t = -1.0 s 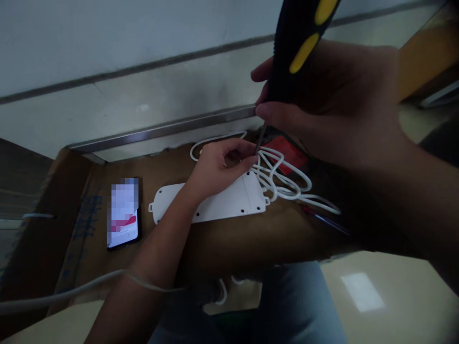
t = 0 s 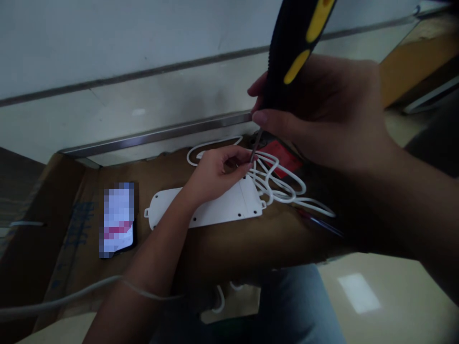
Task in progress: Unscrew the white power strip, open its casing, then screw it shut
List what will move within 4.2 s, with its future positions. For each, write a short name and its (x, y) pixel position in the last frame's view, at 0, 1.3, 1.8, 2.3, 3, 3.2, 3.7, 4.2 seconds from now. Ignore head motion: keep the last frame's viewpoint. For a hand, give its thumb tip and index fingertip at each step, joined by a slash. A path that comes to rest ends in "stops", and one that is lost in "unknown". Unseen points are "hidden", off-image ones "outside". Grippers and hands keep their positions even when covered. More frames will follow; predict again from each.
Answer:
black and yellow screwdriver: (283, 78) (300, 85) (292, 104) (286, 113) (325, 139) (308, 127) hidden hidden
left hand: (255, 166)/(255, 165) (265, 165)/(257, 162) (272, 197)/(275, 192) (272, 199)/(268, 197) (278, 220)/(265, 206) (283, 216)/(258, 200) (286, 231)/(290, 219) (283, 214)/(279, 207)
right hand: (252, 125)/(252, 99) (263, 100)/(260, 96) (253, 146)/(252, 128) (253, 158)/(252, 141) (291, 208)/(260, 167) (305, 217)/(259, 150) unknown

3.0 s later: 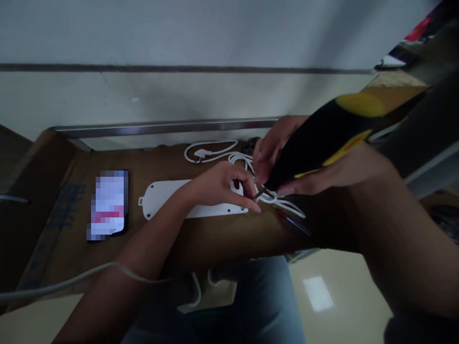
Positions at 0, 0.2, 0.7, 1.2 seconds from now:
black and yellow screwdriver: (305, 151) (295, 141) (312, 164) (307, 151)
left hand: (263, 213)/(253, 202) (267, 211)/(248, 197) (269, 221)/(272, 213) (268, 207)/(265, 203)
right hand: (276, 201)/(259, 165) (285, 204)/(259, 153) (312, 203)/(304, 135) (304, 196)/(307, 125)

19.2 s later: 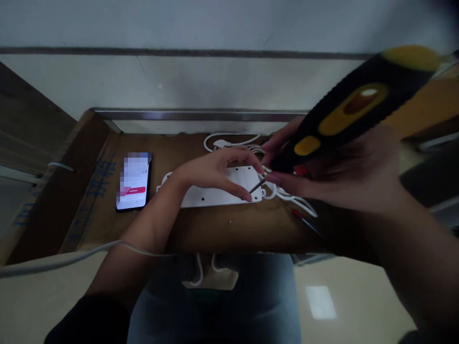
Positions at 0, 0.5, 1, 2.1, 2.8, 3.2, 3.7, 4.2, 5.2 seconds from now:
black and yellow screwdriver: (323, 129) (330, 129) (346, 122) (348, 86) (308, 102) (286, 97) (288, 98) (282, 104) (282, 102)
left hand: (254, 202)/(261, 176) (239, 210)/(258, 170) (238, 211)/(253, 174) (247, 220)/(254, 227) (247, 225)/(253, 227) (246, 161)/(247, 162) (251, 164)/(255, 163) (255, 164)/(259, 157) (260, 149)/(257, 145)
right hand: (264, 187)/(267, 156) (268, 184)/(271, 153) (270, 174)/(284, 149) (298, 106)/(300, 96) (268, 129)/(278, 107) (260, 137)/(263, 108) (260, 136)/(275, 113) (255, 142)/(271, 142) (250, 145)/(255, 113)

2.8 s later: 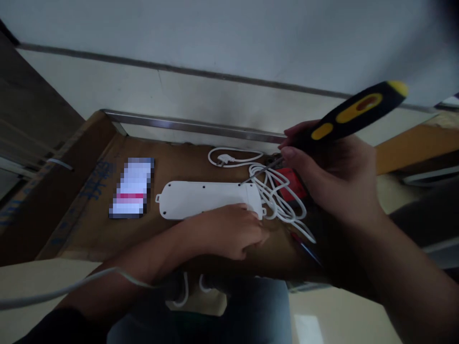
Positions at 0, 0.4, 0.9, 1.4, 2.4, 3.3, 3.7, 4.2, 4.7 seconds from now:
black and yellow screwdriver: (319, 134) (300, 127) (302, 128) (294, 131) (296, 130) (292, 125) (306, 129) (294, 125) (303, 129)
left hand: (246, 245)/(252, 248) (250, 179)/(251, 179) (256, 182)/(259, 181) (260, 183)/(264, 176) (268, 170)/(264, 165) (268, 169)/(260, 165) (264, 172)/(258, 172) (269, 172)/(253, 169) (269, 174)/(255, 173)
right hand: (278, 153)/(290, 133) (271, 160)/(276, 133) (271, 159)/(287, 139) (265, 163)/(280, 164) (259, 166)/(267, 136) (262, 160)/(272, 139) (263, 160)/(278, 133) (260, 161)/(279, 153) (258, 165)/(277, 152)

